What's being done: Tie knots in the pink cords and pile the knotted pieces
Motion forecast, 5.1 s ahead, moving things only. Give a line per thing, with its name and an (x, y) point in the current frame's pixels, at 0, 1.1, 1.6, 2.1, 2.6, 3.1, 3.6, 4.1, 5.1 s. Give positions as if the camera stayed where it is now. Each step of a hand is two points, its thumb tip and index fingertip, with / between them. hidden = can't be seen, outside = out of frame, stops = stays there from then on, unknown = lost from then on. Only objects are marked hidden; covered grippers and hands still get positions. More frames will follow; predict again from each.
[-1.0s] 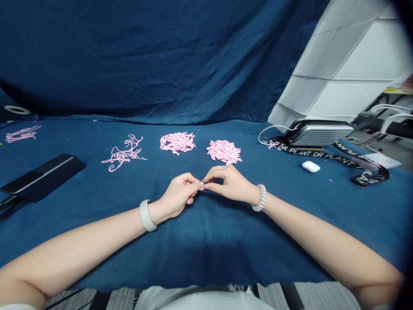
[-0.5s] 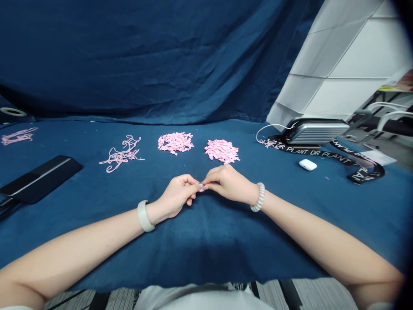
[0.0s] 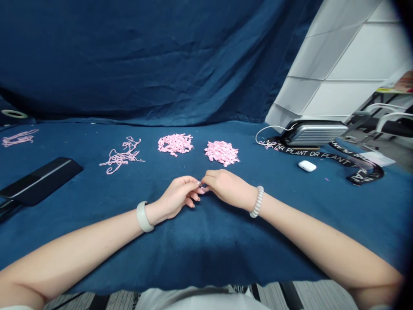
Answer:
knotted pink cord: (202, 186) (201, 181) (201, 177) (200, 177) (202, 177) (200, 178) (201, 181) (201, 183) (151, 147)
left hand: (202, 183)/(201, 187) (192, 176)/(196, 179) (200, 181)/(199, 179) (198, 176)/(196, 178) (201, 181)/(199, 180) (198, 180)/(195, 183) (196, 180)/(193, 185) (199, 185)/(199, 185) (127, 155)/(124, 155)
right hand: (205, 188)/(206, 190) (204, 182)/(198, 183) (201, 178)/(198, 181) (200, 179)/(197, 180) (200, 179)/(197, 179) (200, 182)/(197, 182) (201, 182)/(196, 182) (200, 183)/(205, 190) (199, 184)/(196, 182)

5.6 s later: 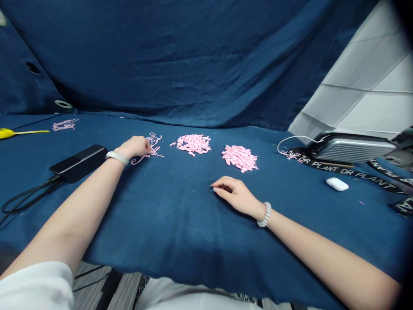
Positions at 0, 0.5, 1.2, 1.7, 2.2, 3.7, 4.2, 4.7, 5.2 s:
pink cord: (149, 146) (143, 131) (127, 116) (141, 125) (198, 161) (212, 160) (200, 148) (129, 111) (203, 199)
left hand: (150, 152)/(149, 151) (145, 127)/(141, 125) (118, 101)/(117, 90) (138, 121)/(140, 117) (201, 159)/(206, 155) (203, 137)/(214, 123) (185, 108)/(184, 90) (134, 65)/(138, 64) (232, 189)/(231, 191)
right hand: (215, 189)/(211, 189) (215, 191)/(211, 191) (215, 190)/(210, 187) (215, 191)/(210, 186) (216, 190)/(211, 178) (216, 188)/(207, 190) (215, 193)/(212, 201) (215, 194)/(214, 203) (208, 218)/(204, 181)

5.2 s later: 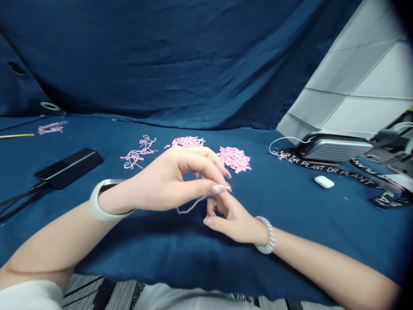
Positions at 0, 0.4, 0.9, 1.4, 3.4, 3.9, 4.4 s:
pink cord: (197, 201) (179, 205) (202, 224) (197, 232) hidden hidden (215, 221)
left hand: (225, 191)/(225, 193) (227, 190)/(217, 188) (231, 195)/(229, 199) (228, 197)/(229, 201) unknown
right hand: (204, 220)/(199, 184) (202, 218)/(198, 205) (202, 226)/(204, 229) (200, 242)/(201, 249) (161, 243)/(149, 197) (162, 243)/(149, 191) (184, 200)/(179, 156)

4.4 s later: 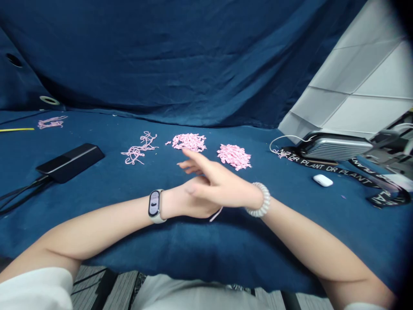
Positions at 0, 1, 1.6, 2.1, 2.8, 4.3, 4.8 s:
pink cord: (216, 215) (207, 152) (203, 149) (234, 138) (220, 191) (214, 185) (213, 184)
left hand: (225, 185)/(217, 188) (203, 126)/(201, 134) (184, 100)/(184, 111) (195, 115)/(192, 121) (215, 173)/(213, 176) stops
right hand: (186, 193)/(181, 150) (204, 163)/(207, 173) (232, 147)/(233, 154) (306, 110)/(308, 128) (219, 157)/(214, 157) (215, 174)/(215, 166) (215, 174)/(209, 169)

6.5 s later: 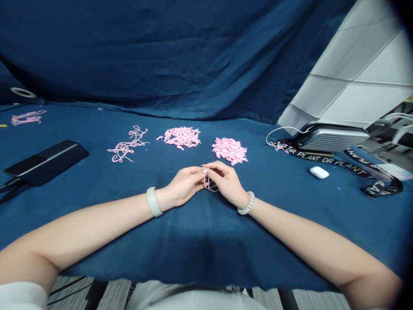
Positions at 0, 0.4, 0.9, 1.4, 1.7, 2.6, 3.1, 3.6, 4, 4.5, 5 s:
pink cord: (209, 184) (209, 185) (209, 186) (208, 182) (202, 168) (200, 176) (204, 178) (206, 178) (203, 185) (208, 178) (211, 177)
left hand: (208, 171)/(208, 175) (209, 172)/(209, 175) (213, 176)/(207, 181) (208, 168)/(207, 172) (200, 159)/(199, 164) (201, 160)/(198, 166) (206, 166)/(202, 171) (207, 167)/(204, 172) (210, 171)/(204, 176) (212, 174)/(209, 180) (214, 175)/(210, 182)
right hand: (206, 170)/(202, 168) (206, 172)/(204, 168) (209, 174)/(205, 166) (208, 167)/(205, 167) (204, 171)/(203, 175) (199, 179)/(200, 185) (203, 171)/(209, 180) (210, 162)/(218, 174) (218, 155)/(220, 167) (207, 169)/(205, 173) (208, 164)/(211, 174)

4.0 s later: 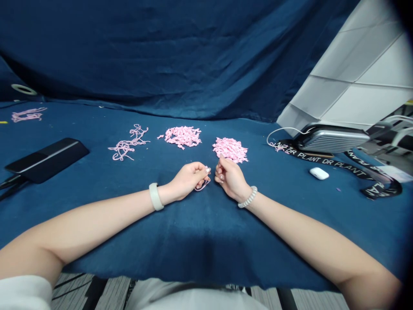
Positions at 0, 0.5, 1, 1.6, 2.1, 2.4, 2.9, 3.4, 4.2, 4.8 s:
pink cord: (203, 184) (209, 177) (212, 176) (202, 177) (204, 178) (204, 177) (201, 169) (207, 175) (208, 188) hidden
left hand: (211, 170)/(205, 175) (213, 173)/(210, 179) (215, 174)/(210, 181) (206, 165)/(205, 167) (210, 169)/(210, 169) (208, 167)/(208, 169) (200, 161)/(198, 163) (198, 162)/(196, 165) (214, 179)/(209, 184) (212, 222)/(217, 229)
right hand: (219, 155)/(221, 166) (209, 168)/(206, 172) (209, 163)/(212, 174) (205, 169)/(208, 175) (202, 176)/(201, 183) (201, 177)/(204, 187) (203, 177)/(205, 184) (207, 170)/(210, 177) (215, 158)/(217, 172) (227, 197)/(200, 204)

